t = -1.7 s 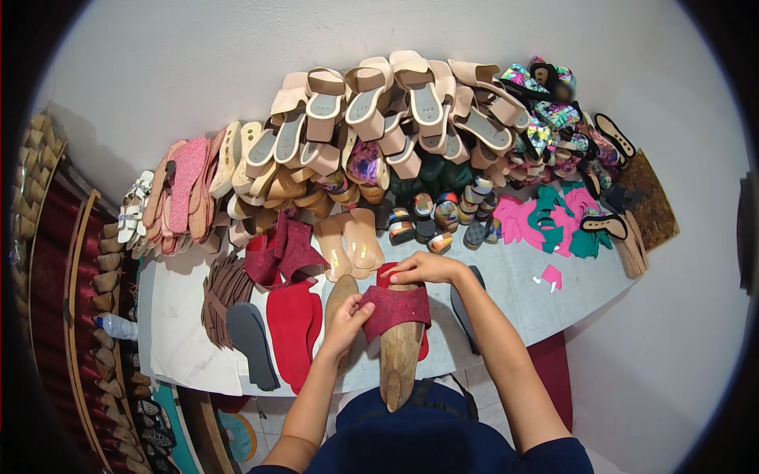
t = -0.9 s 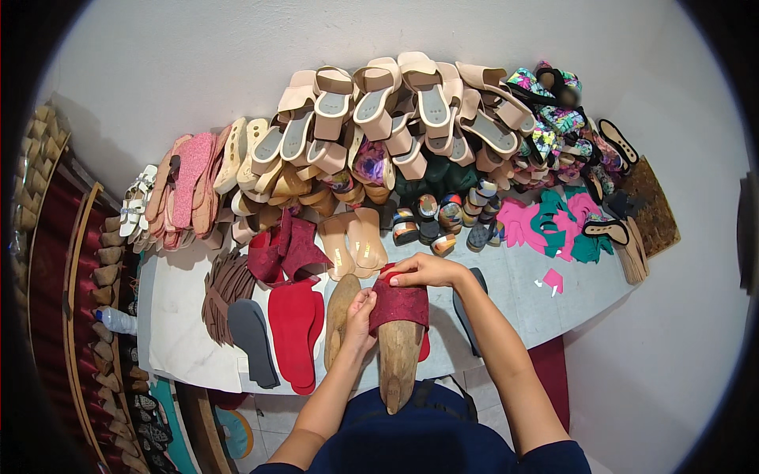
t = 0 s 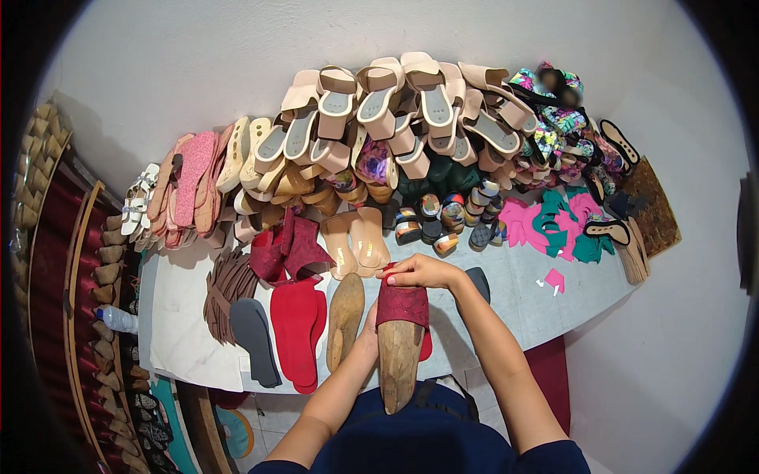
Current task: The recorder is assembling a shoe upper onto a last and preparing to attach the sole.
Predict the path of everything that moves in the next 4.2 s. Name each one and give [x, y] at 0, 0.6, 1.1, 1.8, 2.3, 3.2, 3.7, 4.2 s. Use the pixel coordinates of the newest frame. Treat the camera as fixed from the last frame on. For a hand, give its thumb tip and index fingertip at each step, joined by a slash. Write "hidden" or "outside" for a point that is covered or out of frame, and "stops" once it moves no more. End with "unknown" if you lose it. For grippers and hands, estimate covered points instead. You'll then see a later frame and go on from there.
red sandal insole with maroon strap: [402, 305] [399, 305] [404, 308] [409, 296] [407, 307] [392, 294] [362, 269] [343, 272]
wooden shoe last: [400, 353] [398, 352] [400, 352] [402, 351] [401, 348] [391, 341] [383, 309] [436, 307]
left hand: [388, 287]/[407, 287] [395, 287]/[426, 295] [399, 285]/[428, 296] [397, 286]/[430, 295] [381, 289]/[423, 296] [366, 289]/[410, 291] [332, 264]/[377, 258] [298, 246]/[351, 236]
right hand: [389, 282]/[381, 278] [388, 283]/[378, 277] [376, 284]/[381, 282] [362, 304]/[387, 297] [367, 301]/[389, 295] [425, 261]/[407, 263] [386, 353]/[400, 305] [437, 343]/[447, 306]

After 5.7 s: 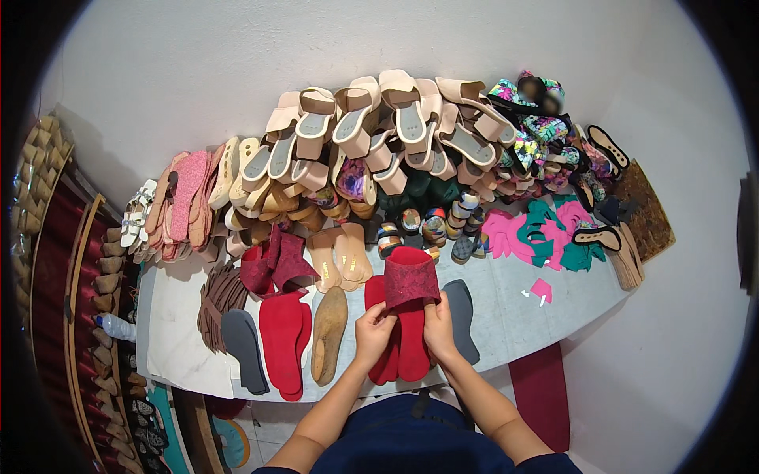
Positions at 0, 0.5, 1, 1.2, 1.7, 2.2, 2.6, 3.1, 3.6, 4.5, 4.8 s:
red sandal insole with maroon strap: [410, 305] [415, 304] [411, 304] [410, 303] [410, 304] [402, 291] [397, 305] [403, 315] [415, 327] stops
left hand: [393, 314]/[394, 300] [406, 319]/[404, 307] [408, 307]/[407, 302] [406, 306]/[405, 299] [404, 303]/[391, 287] [417, 310]/[390, 287] [399, 309]/[402, 297] [413, 315]/[412, 306] [436, 338]/[435, 330] [418, 335]/[417, 324] [404, 330]/[415, 324]
right hand: [427, 297]/[423, 289] [431, 299]/[428, 291] [425, 295]/[422, 286] [423, 292]/[419, 283] [425, 296]/[414, 299] [417, 305]/[427, 302] [419, 315]/[419, 301] [429, 323]/[420, 312] [423, 275]/[429, 264] [452, 300]/[465, 288] [442, 325]/[467, 297]

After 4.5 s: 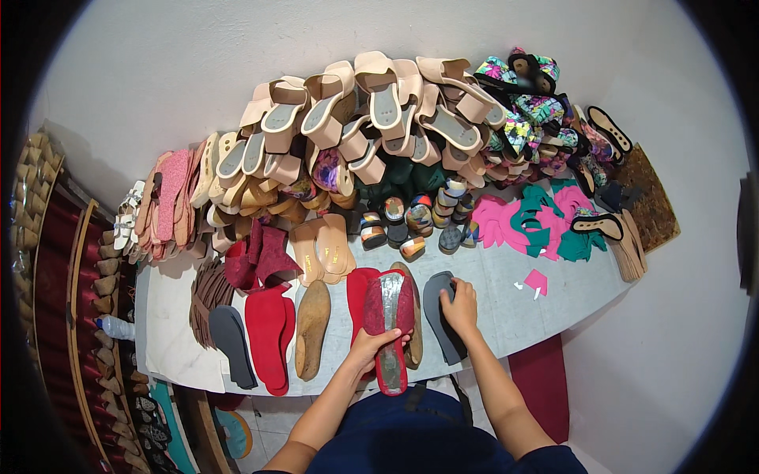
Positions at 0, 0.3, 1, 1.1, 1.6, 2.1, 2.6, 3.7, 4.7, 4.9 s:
dark gray outsole: [442, 314] [443, 310] [467, 305] [464, 302] [404, 307] [388, 308] [383, 317] [388, 315] [394, 309] [396, 312]
left hand: [399, 332]/[400, 319] [384, 327]/[399, 319] [395, 328]/[400, 321] [394, 328]/[399, 320] [367, 309]/[393, 307] [379, 311]/[391, 305] [392, 330]/[399, 320] [403, 339]/[406, 323] [407, 330]/[406, 309] [394, 320]/[397, 307]
right hand: [440, 293]/[454, 279] [430, 318]/[456, 290] [490, 292]/[471, 284] [486, 290]/[457, 281] [390, 333]/[420, 295] [392, 336]/[410, 298] [416, 313]/[417, 301] [419, 290]/[426, 263] [417, 293]/[422, 286] [414, 295]/[420, 295]

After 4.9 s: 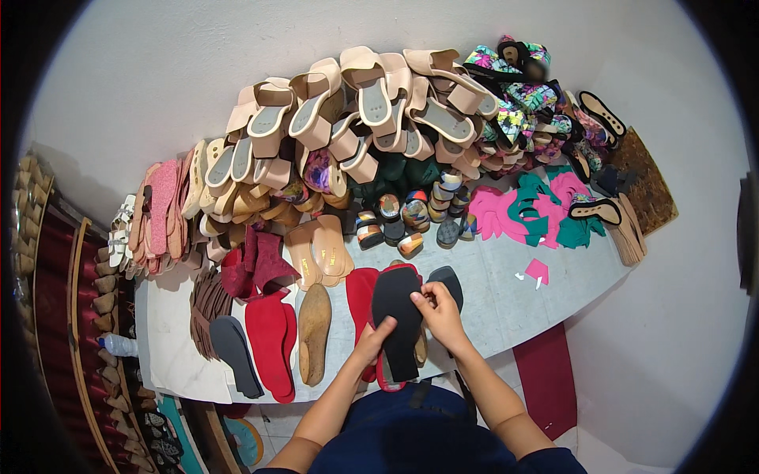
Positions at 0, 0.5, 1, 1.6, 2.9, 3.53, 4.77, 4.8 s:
red sandal insole with maroon strap: [393, 328] [400, 321] [401, 321] [398, 319] [399, 326] [396, 324] [381, 343] [381, 343]
dark gray outsole: [398, 318] [405, 318] [401, 316] [412, 323] [412, 324] [408, 325] [383, 334] [384, 335]
left hand: [395, 320]/[398, 306] [375, 305]/[402, 301] [409, 322]/[404, 302] [419, 335]/[416, 320] [400, 364]/[416, 336] [412, 364]/[411, 336] [384, 368]/[389, 346] [385, 367]/[389, 345]
right hand: [415, 294]/[420, 294] [431, 293]/[433, 294] [425, 290]/[433, 278] [418, 251]/[422, 272] [411, 243]/[421, 267] [410, 240]/[418, 264] [371, 250]/[391, 272] [372, 250]/[391, 272]

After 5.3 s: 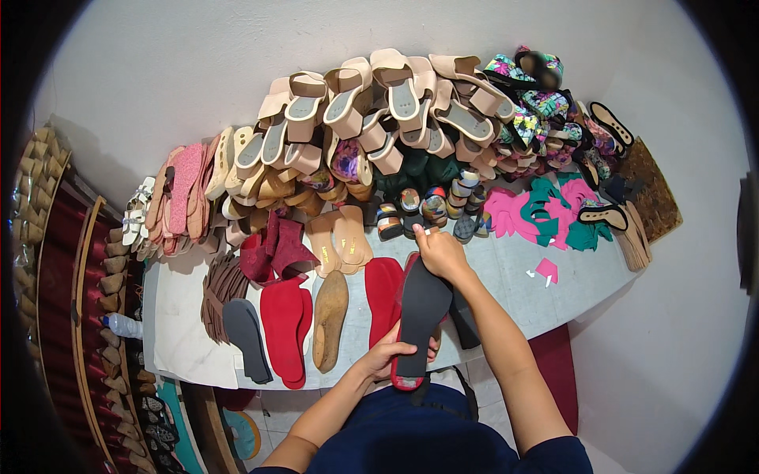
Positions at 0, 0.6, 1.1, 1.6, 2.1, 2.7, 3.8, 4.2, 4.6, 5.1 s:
red sandal insole with maroon strap: [412, 320] [427, 300] [447, 290] [463, 288] [452, 288] [461, 280] [458, 291] [455, 296] [447, 281] [446, 276]
dark gray outsole: [422, 314] [444, 299] [465, 293] [480, 291] [469, 292] [472, 301] hidden hidden hidden hidden
left hand: [417, 346]/[427, 323] [433, 348]/[448, 324] [453, 349]/[463, 322] [475, 343]/[474, 310] [473, 340]/[476, 318] [453, 328]/[450, 289] [459, 308]/[477, 301] [467, 318]/[471, 316] [456, 301]/[466, 299] [451, 293]/[467, 276]
right hand: [416, 226]/[430, 249] [434, 218]/[439, 244] [474, 204]/[455, 240] [488, 203]/[479, 238] [467, 203]/[453, 236] [465, 228]/[467, 250] [456, 248]/[448, 246] [448, 255]/[445, 255] [444, 232]/[435, 237] [437, 232]/[428, 231]

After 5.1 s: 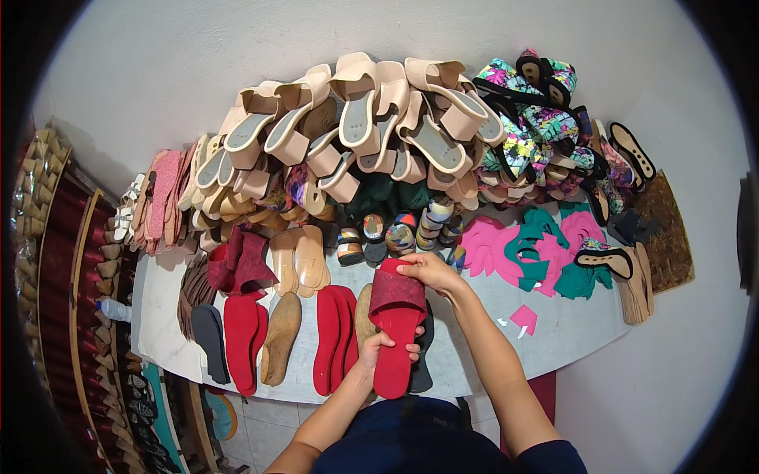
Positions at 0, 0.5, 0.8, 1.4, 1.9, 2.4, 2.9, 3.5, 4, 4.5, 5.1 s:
red sandal insole with maroon strap: [396, 320] [389, 318] [362, 314] [367, 321] [375, 351] [390, 358] [453, 353] [466, 319] [458, 304] [457, 313] [453, 315]
multicolored block heel: [455, 258] [455, 258] [459, 255] [454, 302] [450, 347] [457, 350] hidden hidden hidden hidden hidden
left hand: [393, 343]/[419, 325] [383, 346]/[409, 326] [357, 340]/[382, 319] [359, 345]/[386, 326] [362, 372]/[390, 359] [377, 376]/[404, 362] [443, 375]/[471, 361] [460, 356]/[462, 347] [455, 344]/[446, 344] [454, 351]/[437, 350] [455, 352]/[436, 337]
right hand: [397, 270]/[390, 264] [400, 258]/[392, 264] [453, 256]/[469, 243] [457, 317]/[464, 297] [440, 360]/[465, 339] [450, 361]/[465, 331] [481, 303]/[466, 304] [471, 269]/[469, 267] [460, 257]/[457, 256] [454, 269]/[454, 267] [459, 271]/[462, 266]

